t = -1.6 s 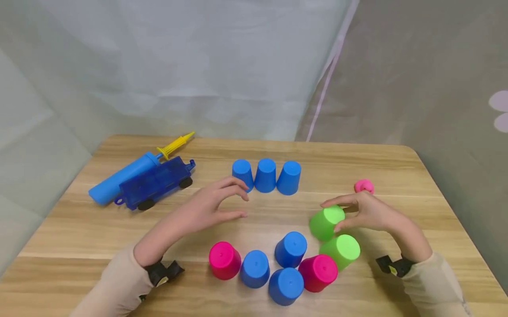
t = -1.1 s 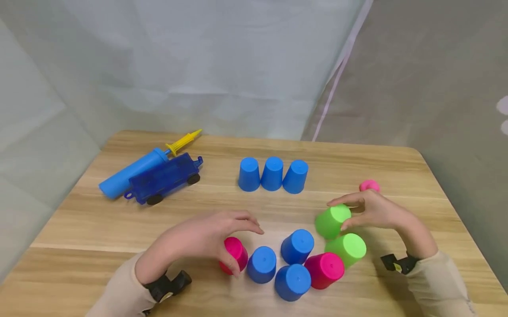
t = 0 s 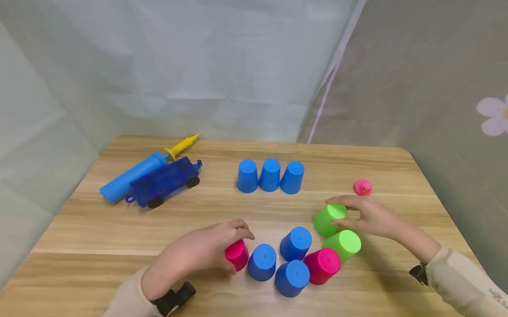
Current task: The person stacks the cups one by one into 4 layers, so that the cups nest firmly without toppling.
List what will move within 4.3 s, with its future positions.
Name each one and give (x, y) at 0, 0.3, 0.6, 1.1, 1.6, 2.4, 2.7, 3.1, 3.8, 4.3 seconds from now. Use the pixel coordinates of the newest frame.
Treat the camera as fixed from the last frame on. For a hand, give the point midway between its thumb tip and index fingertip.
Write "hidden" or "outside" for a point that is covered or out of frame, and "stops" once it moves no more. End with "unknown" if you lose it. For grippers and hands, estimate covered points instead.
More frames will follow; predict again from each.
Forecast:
green plastic cup: (329, 218) (330, 217) (326, 190) (318, 178) stops
pink plastic cup: (237, 254) (237, 253) (237, 254) (237, 255) (238, 254) (239, 256) (239, 256) (240, 256) (243, 233) hidden
left hand: (236, 257) (233, 257) (231, 258) (229, 259) (230, 258) (234, 258) (234, 259) (234, 258) (234, 234) unknown
right hand: (324, 216) (324, 213) (321, 184) (309, 172) (306, 173) (324, 193) (332, 224) (339, 240) (341, 246) unknown

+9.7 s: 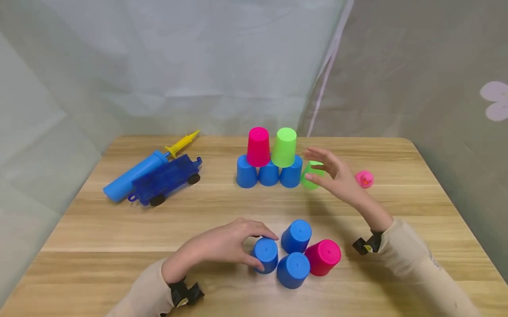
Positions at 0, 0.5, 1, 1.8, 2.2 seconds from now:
blue plastic cup: (265, 254) (267, 255) (266, 244) (273, 214) (301, 185)
left hand: (263, 255) (265, 255) (262, 244) (265, 212) (296, 181)
right hand: (298, 164) (289, 216) (291, 236) stops

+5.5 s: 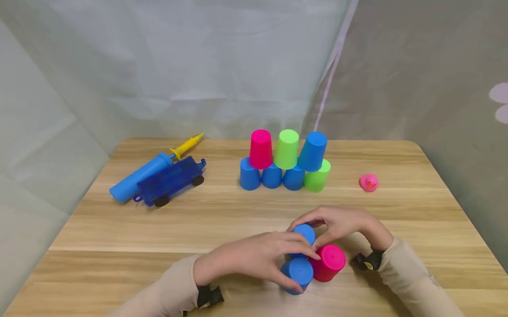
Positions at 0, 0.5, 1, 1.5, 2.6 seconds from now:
blue plastic cup: (302, 238) (302, 236) (313, 216) (312, 155) (302, 118)
right hand: (291, 243) (292, 239) (305, 212) (308, 149) (296, 104)

